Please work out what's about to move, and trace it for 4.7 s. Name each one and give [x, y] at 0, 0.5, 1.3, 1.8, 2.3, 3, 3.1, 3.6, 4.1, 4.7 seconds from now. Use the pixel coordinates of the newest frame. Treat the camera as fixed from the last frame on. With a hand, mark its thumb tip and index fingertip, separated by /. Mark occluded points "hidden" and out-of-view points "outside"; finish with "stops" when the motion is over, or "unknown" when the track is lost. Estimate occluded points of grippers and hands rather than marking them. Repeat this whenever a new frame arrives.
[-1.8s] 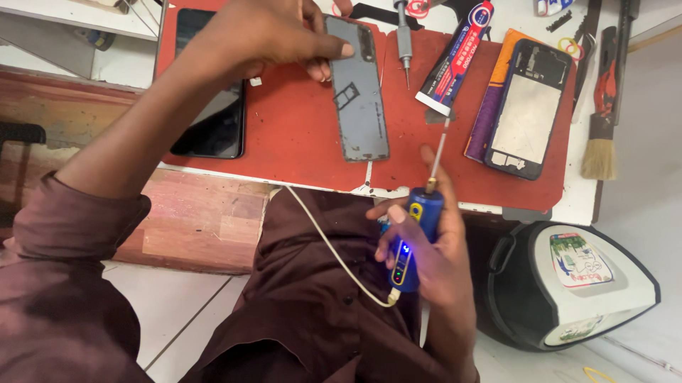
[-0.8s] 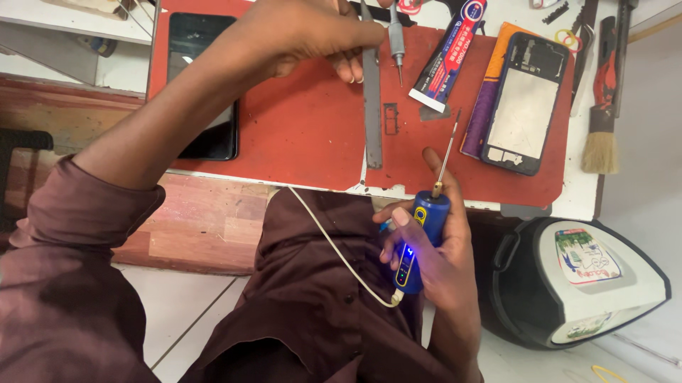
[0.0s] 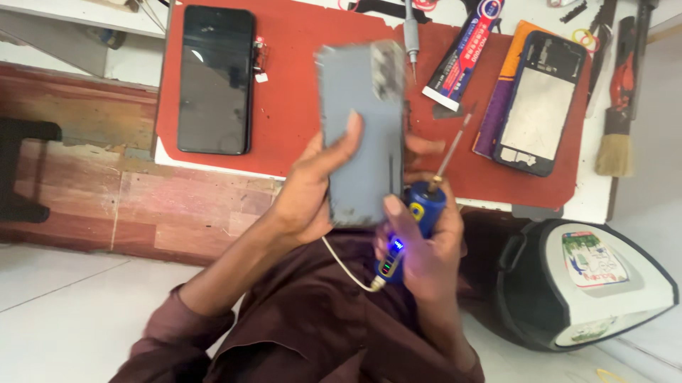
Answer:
grey-blue phone back cover: [362, 136] [318, 86] [346, 125] [343, 119] [339, 118] [332, 124] [333, 125] [339, 123] [362, 122] [367, 123]
blue corded rotary glue remover: [417, 223] [379, 262] [380, 263] [384, 261] [394, 257] [396, 258] [397, 259] [405, 258] [411, 261] [418, 259]
left hand: [350, 116]/[399, 117] [330, 82]/[380, 67] [334, 145]/[382, 99] [302, 132]/[342, 69] [310, 123]/[339, 72] [307, 127]/[345, 70] [304, 127]/[339, 75] [318, 124]/[357, 73] [356, 115]/[448, 99] [355, 120]/[404, 75]
right hand: [390, 202]/[405, 186] [358, 266]/[360, 224] [360, 271]/[361, 235] [365, 264]/[367, 233] [373, 258]/[378, 229] [373, 260]/[379, 231] [377, 259]/[380, 230] [383, 258]/[388, 228] [388, 261]/[394, 231] [396, 257]/[402, 228]

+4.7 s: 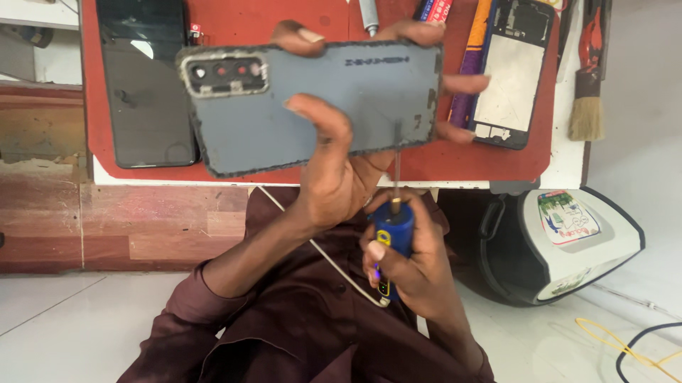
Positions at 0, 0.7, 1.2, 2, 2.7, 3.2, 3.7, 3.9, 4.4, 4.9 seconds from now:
grey-blue phone back cover: [314, 105] [316, 87] [308, 90] [296, 79] [297, 37] [283, 51] [272, 61] [261, 60] [252, 61] [251, 59]
blue corded rotary glue remover: [392, 242] [393, 237] [388, 234] [395, 235] [384, 243] [360, 255] [358, 259] [358, 261] [359, 260] [366, 258]
left hand: [298, 104]/[350, 46] [306, 75]/[416, 49] [298, 80]/[373, 37] [290, 72]/[402, 42] outside/[386, 26] [313, 54]/[356, 72] [307, 66]/[336, 72] [302, 75]/[330, 74] [295, 80]/[324, 73] [296, 75]/[322, 70]
right hand: [369, 243]/[373, 211] [368, 238]/[371, 209] [364, 238]/[366, 205] [370, 234]/[371, 208] [361, 248]/[364, 207] [337, 260]/[334, 225] [335, 264]/[332, 232] [336, 266]/[333, 232] [336, 264]/[334, 232] [344, 261]/[343, 230]

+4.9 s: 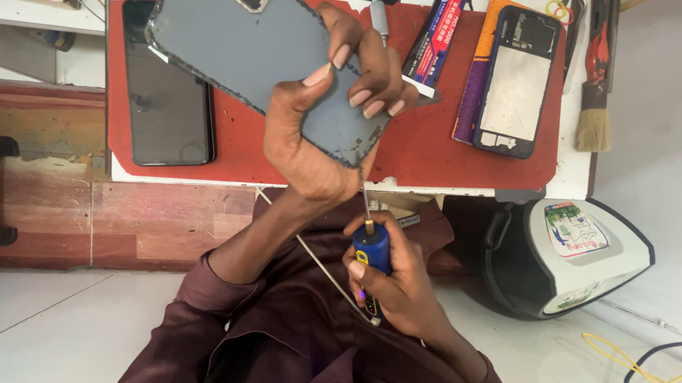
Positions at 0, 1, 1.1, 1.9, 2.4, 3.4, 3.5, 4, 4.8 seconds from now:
grey-blue phone back cover: [272, 66] [289, 68] [288, 68] [294, 67] [325, 62] [312, 53] [300, 54] [281, 67] [296, 56]
blue corded rotary glue remover: [373, 262] [371, 261] [371, 261] [370, 261] [374, 255] [368, 268] [368, 275] [367, 261] [368, 256]
left hand: [314, 81]/[338, 77] [330, 96]/[355, 90] [328, 95]/[353, 90] [328, 91]/[352, 90] [350, 69]/[365, 93] [334, 67]/[364, 79] [326, 73]/[356, 82] [318, 95]/[344, 93] [328, 86]/[350, 86]
right hand: [351, 264]/[350, 233] [348, 262]/[349, 234] [348, 262]/[349, 234] [349, 264]/[347, 233] [355, 257]/[357, 225] [347, 281]/[345, 246] [348, 292]/[343, 256] [346, 266]/[342, 235] [350, 259]/[345, 229]

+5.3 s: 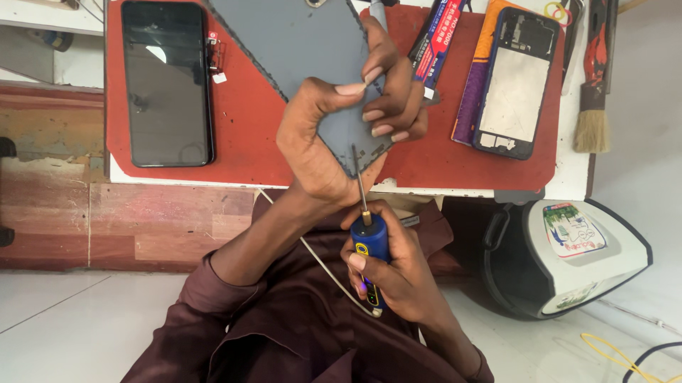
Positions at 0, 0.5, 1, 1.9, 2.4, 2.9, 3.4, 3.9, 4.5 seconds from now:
grey-blue phone back cover: [312, 59] [319, 57] [322, 54] [280, 54] [273, 77] [309, 124] [308, 131] [302, 129] [305, 149]
blue corded rotary glue remover: [370, 253] [369, 255] [374, 256] [369, 262] [379, 251] [409, 235] [404, 236] stops
left hand: [342, 91]/[366, 89] [343, 82]/[361, 90] [341, 81]/[362, 90] [318, 89]/[342, 80] [332, 106]/[345, 76] [422, 128]/[430, 59] [409, 133]/[422, 80] [401, 129]/[418, 68] [399, 146]/[413, 79]
right hand: [351, 255]/[349, 226] [348, 259]/[346, 229] [356, 258]/[354, 226] [349, 266]/[343, 235] [359, 252]/[359, 220] [391, 228]/[398, 193] [384, 232]/[386, 203] [383, 233]/[383, 206] [381, 230]/[386, 201]

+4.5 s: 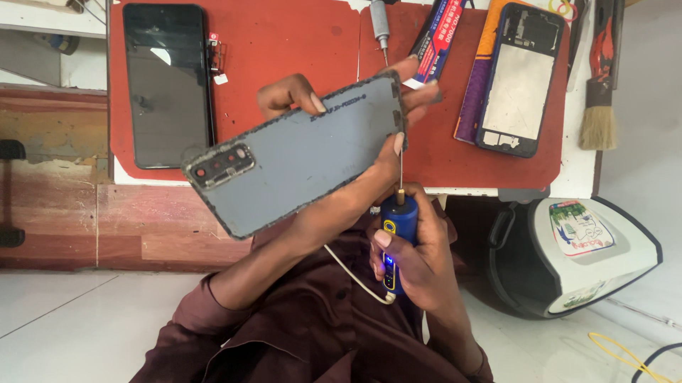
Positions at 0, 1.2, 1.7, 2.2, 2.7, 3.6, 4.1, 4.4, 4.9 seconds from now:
grey-blue phone back cover: [298, 153] [321, 109] stops
blue corded rotary glue remover: [397, 236] [403, 239] [389, 232] [389, 238] [377, 263] [402, 260] [398, 266] [399, 269] [376, 263]
left hand: [394, 148]/[407, 81] [322, 131]/[239, 25] [419, 159]/[432, 132] [420, 160]/[434, 162] [417, 154]/[432, 162] [432, 171]/[454, 199] [427, 182]/[455, 190] [434, 177]/[470, 178] [421, 151]/[433, 146]
right hand: [378, 232]/[384, 202] [439, 206]/[392, 202] [423, 199]/[400, 156] [415, 195]/[388, 175] [403, 200]/[375, 194] [444, 206]/[421, 257] [434, 216]/[400, 232] [438, 218]/[403, 258] [404, 198]/[373, 201]

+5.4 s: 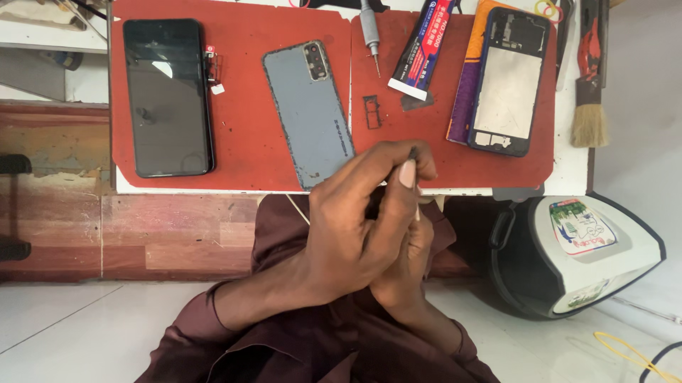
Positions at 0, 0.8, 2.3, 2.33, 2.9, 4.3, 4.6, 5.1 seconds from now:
blue corded rotary glue remover: hidden hidden [397, 256] [397, 256] [396, 260] [396, 233] [401, 230] [403, 224]
left hand: [410, 169]/[422, 161] [395, 165]/[409, 168] [417, 169]/[439, 158] [416, 167]/[439, 159] [396, 153]/[419, 168] [518, 365]/[575, 371] [507, 344]/[560, 350] [326, 133]/[275, 52]
right hand: [383, 209]/[368, 207] [365, 234]/[362, 208] [419, 211]/[367, 214] [419, 212]/[369, 215] [416, 217]/[387, 230] [426, 176]/[402, 205] [432, 180]/[406, 204] [400, 207]/[402, 179]

